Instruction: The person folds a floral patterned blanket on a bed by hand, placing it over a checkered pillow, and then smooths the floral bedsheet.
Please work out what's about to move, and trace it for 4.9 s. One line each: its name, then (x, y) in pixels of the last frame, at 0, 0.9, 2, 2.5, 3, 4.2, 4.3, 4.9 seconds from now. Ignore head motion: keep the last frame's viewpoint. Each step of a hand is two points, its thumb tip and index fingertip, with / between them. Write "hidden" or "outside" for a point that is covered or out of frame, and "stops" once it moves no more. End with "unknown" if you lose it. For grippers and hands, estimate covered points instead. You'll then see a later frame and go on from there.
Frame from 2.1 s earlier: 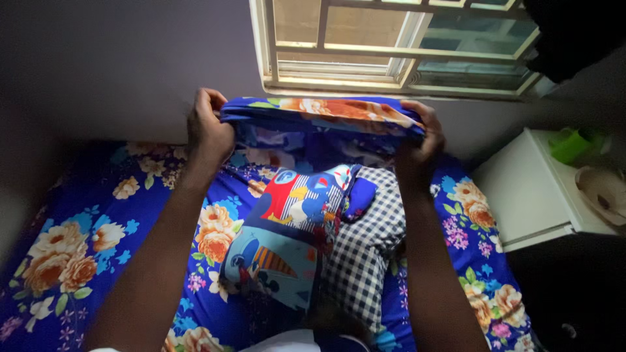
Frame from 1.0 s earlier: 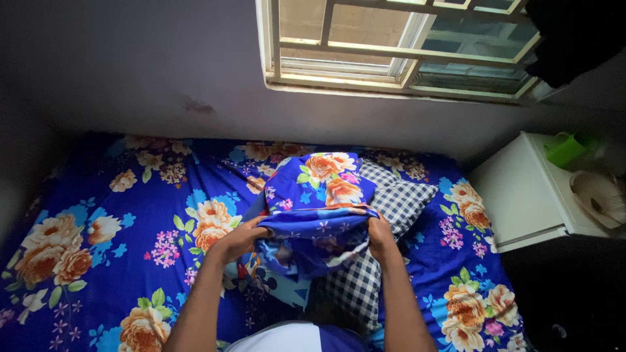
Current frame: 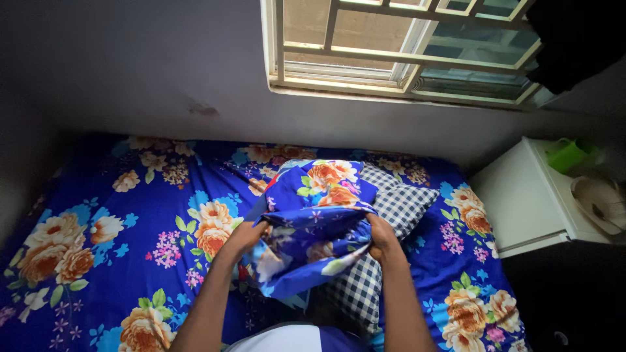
blue floral pillowcase: (313, 225) (310, 223) (303, 232) (293, 234) (313, 198) (298, 221) (295, 223) (269, 244)
cartoon print pillow: (289, 301) (289, 301) (289, 301) (289, 301) (289, 301) (294, 290) (297, 293) (260, 226)
left hand: (265, 223)/(263, 234) (264, 228)/(262, 217) (270, 236)/(264, 206) (247, 208)/(250, 201) (254, 192)/(255, 176) (250, 237)/(237, 222) (249, 233)/(240, 228) (224, 269)/(216, 249)
right hand: (360, 212)/(349, 213) (359, 213)/(351, 207) (346, 207)/(339, 206) (329, 243)/(326, 226) (367, 179)/(377, 176) (322, 231)/(339, 221) (319, 230)/(333, 224) (303, 240)/(307, 228)

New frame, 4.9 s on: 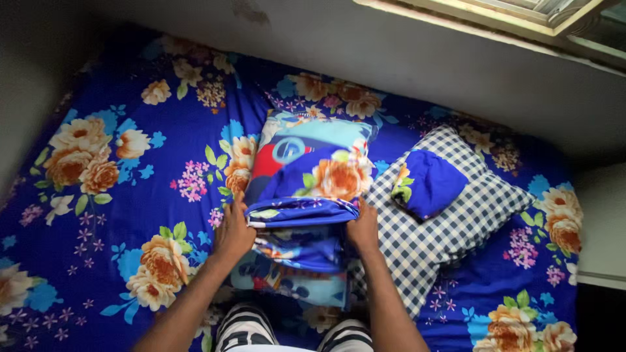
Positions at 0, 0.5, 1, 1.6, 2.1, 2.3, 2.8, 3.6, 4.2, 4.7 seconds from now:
blue floral pillowcase: (307, 207) (310, 211) (345, 89) (348, 78) (358, 58) (353, 83) (347, 100) (345, 114) (342, 108) (337, 111)
cartoon print pillow: (298, 176) (297, 199) (297, 199) (297, 199) (297, 199) (297, 199) (297, 199) (296, 196) (298, 183) (301, 193)
left hand: (251, 225)/(245, 198) (257, 192)/(271, 182) (282, 68)/(279, 45) (305, 85)/(297, 73) (328, 61)/(316, 39) (303, 89)/(300, 73) (305, 100)/(300, 85) (292, 97)/(289, 88) (286, 95)/(289, 85) (295, 118)/(291, 101)
right hand: (348, 212)/(355, 198) (360, 189)/(351, 181) (422, 82)/(428, 77) (395, 109)/(402, 93) (420, 82)/(423, 77) (391, 123)/(397, 111) (370, 159)/(374, 145) (281, 134)/(299, 112) (306, 126)/(313, 108) (317, 130)/(323, 124)

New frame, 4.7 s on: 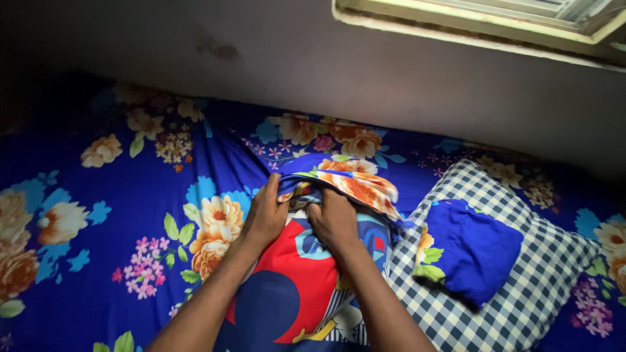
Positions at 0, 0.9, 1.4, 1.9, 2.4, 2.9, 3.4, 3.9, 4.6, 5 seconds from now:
blue floral pillowcase: (339, 180) (330, 180) (314, 184) (313, 182) (306, 178) (297, 193) (317, 170) (319, 182) (289, 205) (279, 203)
cartoon print pillow: (298, 284) (305, 291) (287, 302) (285, 306) (276, 301) (294, 306) (281, 302) (314, 307) (301, 336) (300, 335)
left hand: (284, 193)/(277, 173) (292, 207)/(285, 176) (363, 211)/(371, 199) (338, 248)/(332, 226) (250, 212)/(248, 198) (273, 248)/(273, 231) (240, 212)/(255, 195) (291, 282)/(301, 267) (289, 283)/(296, 246) (296, 282)/(311, 257)
right hand: (313, 205)/(320, 194) (355, 229)/(366, 212) (334, 249)/(337, 238) (326, 223)/(319, 218) (295, 266)/(313, 234) (255, 240)/(270, 230) (309, 217)/(316, 207) (332, 203)/(336, 202) (336, 274)/(358, 260) (330, 260)/(323, 250)

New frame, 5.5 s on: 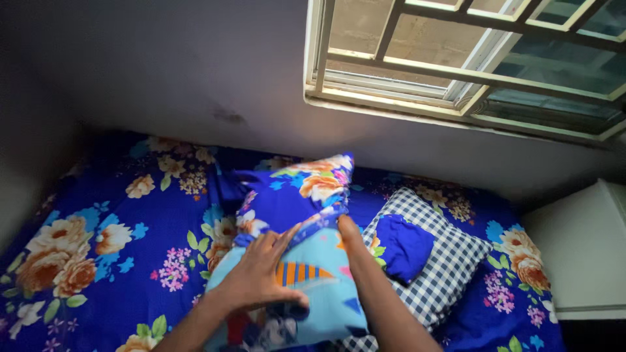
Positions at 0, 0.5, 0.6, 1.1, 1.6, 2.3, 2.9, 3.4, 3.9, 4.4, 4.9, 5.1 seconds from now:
blue floral pillowcase: (296, 196) (290, 222) (297, 225) (313, 218) (314, 211) (337, 218) (339, 217) (344, 256) (342, 273) (337, 235) (339, 222) (344, 248)
cartoon print pillow: (293, 279) (267, 297) (273, 296) (276, 278) (276, 279) (267, 263) (264, 243) (273, 294) (273, 288) (283, 265) (289, 250) (295, 235)
left hand: (304, 307)/(298, 229) outside/(316, 251) (296, 347)/(318, 252) (283, 260)/(296, 229) (273, 250)/(293, 232) (251, 209)/(253, 196) (252, 189)/(252, 178) (277, 227)/(286, 227) (262, 210)/(258, 205) (247, 208)/(266, 222) (253, 255)/(265, 256) (256, 245)/(267, 246)
right hand: (334, 212)/(323, 216) (329, 233)/(315, 236) (327, 236)/(315, 237) (336, 245)/(338, 245) (333, 239)/(337, 233) (327, 240)/(330, 231) (317, 247)/(316, 237) (342, 212)/(336, 212) (333, 224)/(335, 207) (345, 253)/(342, 255) (347, 241)/(342, 246) (342, 256)/(339, 260)

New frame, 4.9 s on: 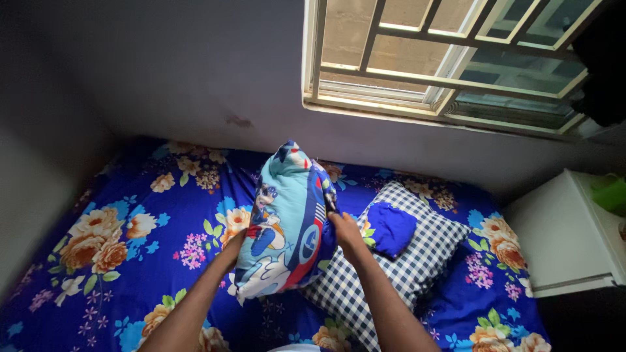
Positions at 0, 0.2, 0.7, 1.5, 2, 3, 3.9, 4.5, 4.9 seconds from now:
blue floral pillowcase: (327, 200) (330, 221) (292, 253) (269, 241) (273, 253) (271, 248) (283, 256) (280, 242) (274, 251)
cartoon print pillow: (284, 223) (288, 210) (297, 184) (277, 171) (273, 191) (265, 196) (276, 210) (273, 195) (258, 206)
left hand: (253, 231)/(264, 233) (255, 221)/(265, 223) (260, 188)/(257, 192) (231, 151)/(235, 132) (238, 198)/(240, 172) (224, 173)/(227, 165) (257, 180)/(256, 169) (253, 140)/(252, 140) (245, 179)/(235, 163)
right hand: (332, 214)/(329, 219) (327, 224)/(325, 229) (344, 184)/(334, 191) (326, 158)/(314, 161) (303, 200)/(299, 215) (337, 169)/(336, 175) (336, 183)/(336, 179) (341, 160)/(341, 147) (278, 216)/(274, 187)

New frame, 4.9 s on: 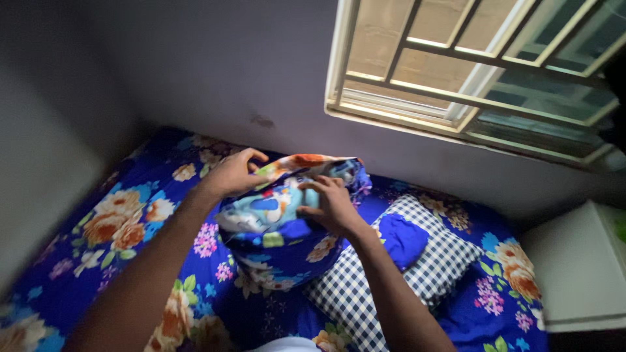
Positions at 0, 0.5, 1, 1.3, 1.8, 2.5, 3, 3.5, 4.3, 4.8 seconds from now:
blue floral pillowcase: (289, 249) (295, 239) (295, 234) (298, 235) (292, 222) (286, 221) (263, 210) (126, 144) (146, 188) (146, 188)
cartoon print pillow: (279, 203) (288, 192) (309, 181) (293, 188) (296, 169) (309, 168) hidden hidden hidden hidden
left hand: (270, 176)/(263, 160) (233, 177)/(229, 176) (259, 169)/(254, 152) (270, 220)/(272, 177) (252, 178)/(249, 181) (254, 209)/(224, 169) (193, 198)/(188, 192) (58, 187)/(48, 201) (277, 207)/(282, 197) (374, 245)/(379, 237)
right hand: (297, 215)/(297, 187) (273, 223)/(278, 182) (276, 206)/(284, 178) (284, 215)/(290, 200) (306, 181)/(311, 178) (316, 200)/(340, 150) (273, 154)/(268, 140) (54, 115)/(30, 80) (328, 212)/(328, 203) (417, 270)/(420, 266)

